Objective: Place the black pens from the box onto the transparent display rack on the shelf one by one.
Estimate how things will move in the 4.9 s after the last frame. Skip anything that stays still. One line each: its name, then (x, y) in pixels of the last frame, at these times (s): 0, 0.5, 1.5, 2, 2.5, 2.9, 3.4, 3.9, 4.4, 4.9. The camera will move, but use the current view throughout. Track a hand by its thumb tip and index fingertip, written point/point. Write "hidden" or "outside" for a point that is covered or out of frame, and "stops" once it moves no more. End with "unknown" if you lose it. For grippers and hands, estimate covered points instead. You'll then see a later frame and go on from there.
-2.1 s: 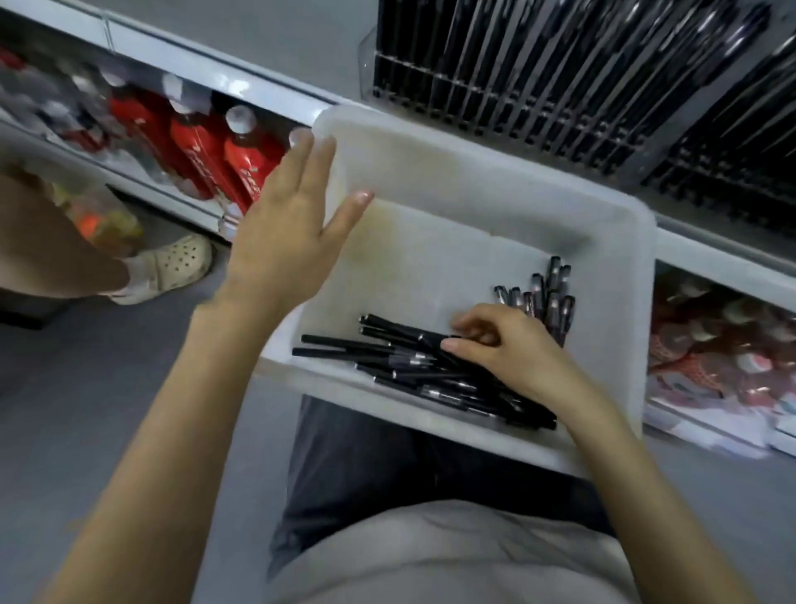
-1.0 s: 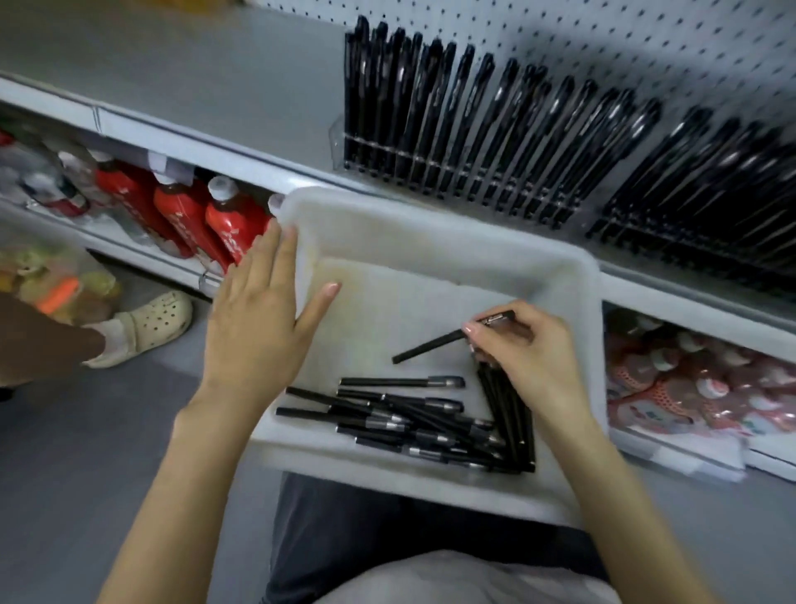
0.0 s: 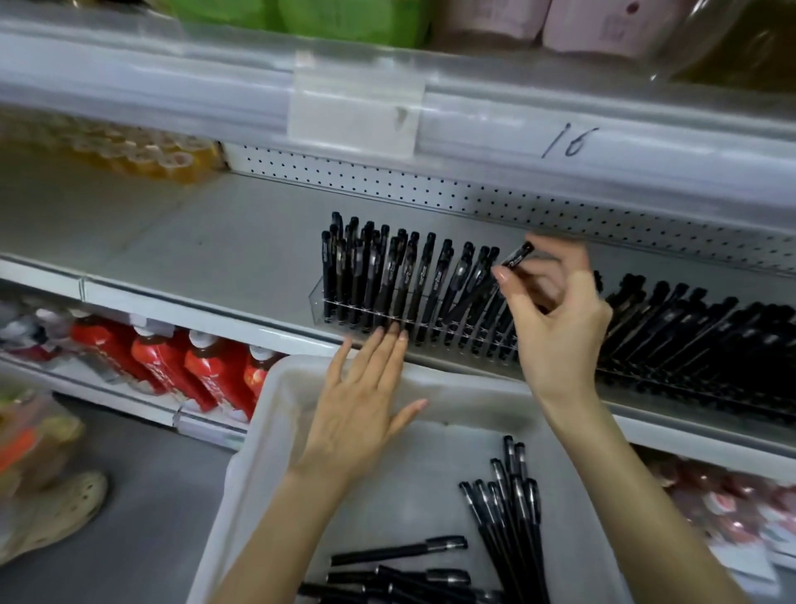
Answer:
black pen: (485, 286) (451, 300) hidden hidden hidden hidden hidden hidden hidden hidden
black pen: (399, 550) (399, 550) (399, 550) (399, 550) (399, 550) (402, 541) (416, 532) (472, 399) (476, 363) (493, 300)
left hand: (426, 390)/(396, 340) (424, 383)/(395, 335) (426, 389)/(397, 331) (386, 576)/(359, 457) outside/(356, 578) (389, 593)/(361, 530) (412, 527)/(406, 552) (423, 432)/(423, 440) (446, 415)/(450, 421) (414, 368)/(392, 336)
right hand: (497, 267)/(528, 234) (460, 276)/(472, 252) (466, 338)/(472, 323) outside/(449, 593) outside (421, 590)/(429, 588) (419, 568)/(427, 556) (529, 387)/(524, 379) (512, 321)/(520, 307) (512, 271)/(549, 257)

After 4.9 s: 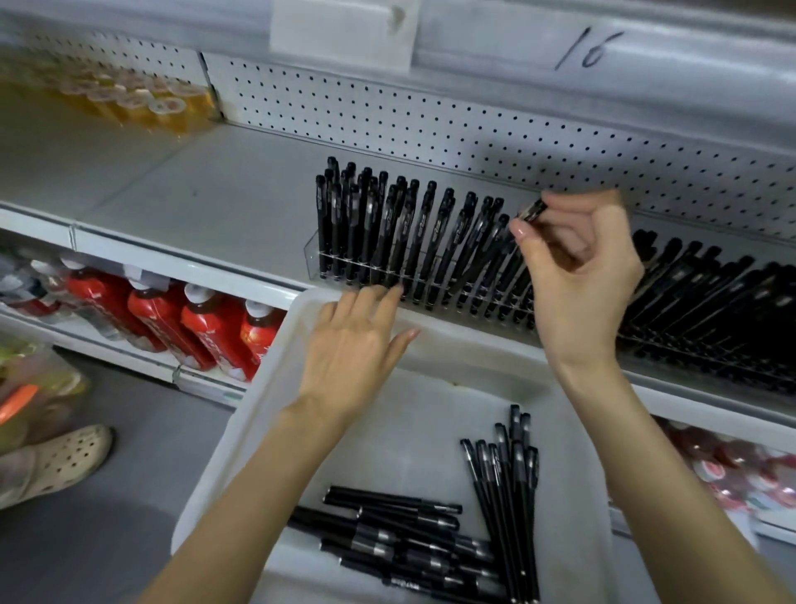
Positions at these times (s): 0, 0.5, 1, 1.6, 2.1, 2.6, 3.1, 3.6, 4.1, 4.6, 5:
black pen: (494, 252) (477, 253) (467, 259) (463, 263) hidden hidden hidden hidden hidden hidden hidden
black pen: (396, 499) (396, 499) (396, 499) (396, 499) (396, 499) (402, 495) (426, 444) (485, 330) (518, 252) (493, 263) (477, 264)
left hand: (410, 322)/(388, 290) (413, 324)/(389, 283) (417, 320)/(391, 282) (419, 319)/(392, 283) (350, 354)/(321, 297) (325, 369)/(294, 308) (314, 385)/(273, 323) (349, 351)/(325, 312) (443, 339)/(419, 306) (446, 348)/(424, 302) (449, 349)/(423, 302)
right hand: (516, 216)/(555, 196) (488, 218)/(509, 198) (482, 223)/(496, 210) (467, 237)/(476, 205) (471, 446)/(481, 429) (429, 516)/(435, 508) (450, 466)/(458, 471) (519, 320)/(548, 281) (534, 228)/(565, 191) (506, 238)/(523, 203) (489, 236)/(493, 215)

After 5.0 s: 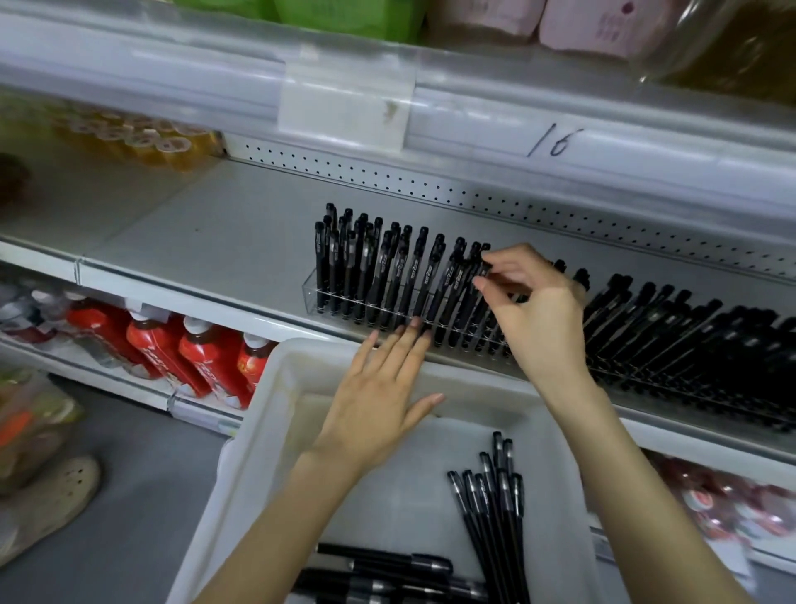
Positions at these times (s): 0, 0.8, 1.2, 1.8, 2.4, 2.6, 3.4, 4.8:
black pen: (384, 557) (384, 557) (385, 565) (400, 556) (467, 441) (488, 395) (502, 310) hidden
left hand: (441, 386)/(416, 338) (330, 477)/(314, 401) (318, 521)/(295, 449) (318, 513)/(299, 451) (433, 466)/(448, 450) (457, 434)/(470, 432) (463, 385)/(439, 348) (356, 598)/(326, 547)
right hand: (477, 280)/(481, 261) (441, 511)/(445, 502) (395, 597)/(412, 564) (413, 563)/(427, 556) (469, 448)/(476, 413) (491, 394)/(501, 356) (504, 292)/(526, 254) (428, 573)/(429, 551)

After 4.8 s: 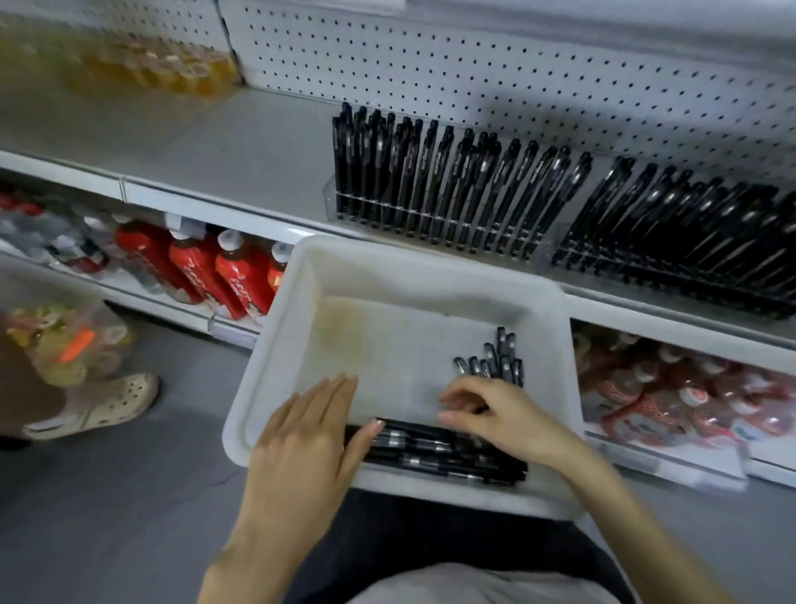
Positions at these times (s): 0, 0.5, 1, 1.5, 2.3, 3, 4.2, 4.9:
black pen: (425, 430) (422, 432) (420, 432) (420, 397) (493, 267) (532, 196) (510, 205) hidden
left hand: (374, 411)/(350, 393) (360, 417)/(345, 407) (367, 412)/(352, 407) (396, 388)/(379, 366) (448, 297)/(446, 299) (475, 278)/(458, 261) (465, 273)/(424, 263) (472, 272)/(436, 265)
right hand: (435, 418)/(436, 404) (428, 444)/(428, 432) (428, 429)/(426, 431) (431, 406)/(432, 400) (514, 255)/(521, 233) (538, 161)/(571, 142) (517, 173)/(527, 157) (487, 357)/(488, 324)

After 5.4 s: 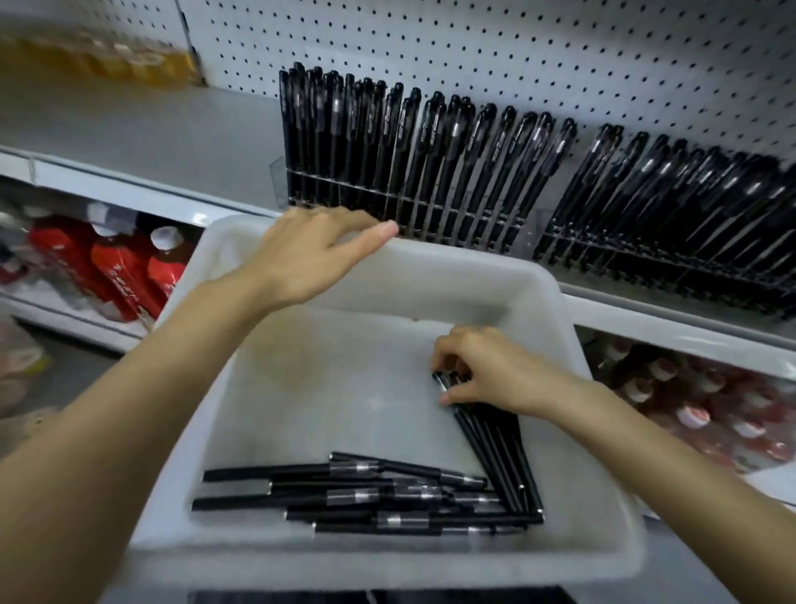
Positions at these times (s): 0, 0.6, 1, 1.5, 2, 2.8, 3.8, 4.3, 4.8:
black pen: (468, 436) (465, 361) (560, 126) (530, 137) (506, 156) hidden hidden hidden hidden
black pen: hidden hidden (492, 433) (492, 433) (492, 433) (492, 433) (505, 444) (529, 198) (550, 156)
left hand: (391, 221)/(390, 225) (410, 225)/(401, 209) (423, 240)/(403, 207) (426, 241)/(404, 211) (425, 241)/(405, 212) (427, 242)/(406, 206) (436, 245)/(409, 209) stops
right hand: (435, 399)/(433, 366) (440, 332)/(449, 297) (562, 102)/(629, 73) (525, 116)/(573, 94) (497, 146)/(529, 114) (469, 363)/(457, 333) (464, 402)/(475, 374) (556, 137)/(579, 115) (570, 89)/(600, 66)

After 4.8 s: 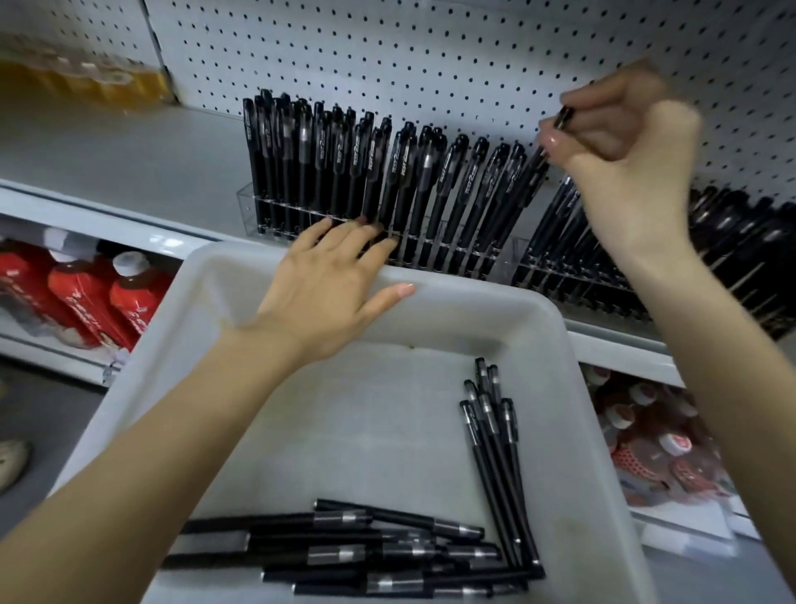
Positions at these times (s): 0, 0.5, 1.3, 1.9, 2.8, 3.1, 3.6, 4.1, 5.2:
black pen: (522, 189) (498, 219) hidden hidden hidden hidden hidden hidden hidden
black pen: hidden hidden hidden (503, 474) (498, 483) (543, 248) (570, 183) (551, 185) (517, 218)
right hand: (539, 126)/(568, 104) (503, 172)/(517, 151) (475, 411)/(472, 388) (464, 425)/(474, 387) (453, 421)/(472, 402) (561, 187)/(584, 186) (609, 133)/(644, 99) (566, 135)/(616, 104) (524, 193)/(548, 156)

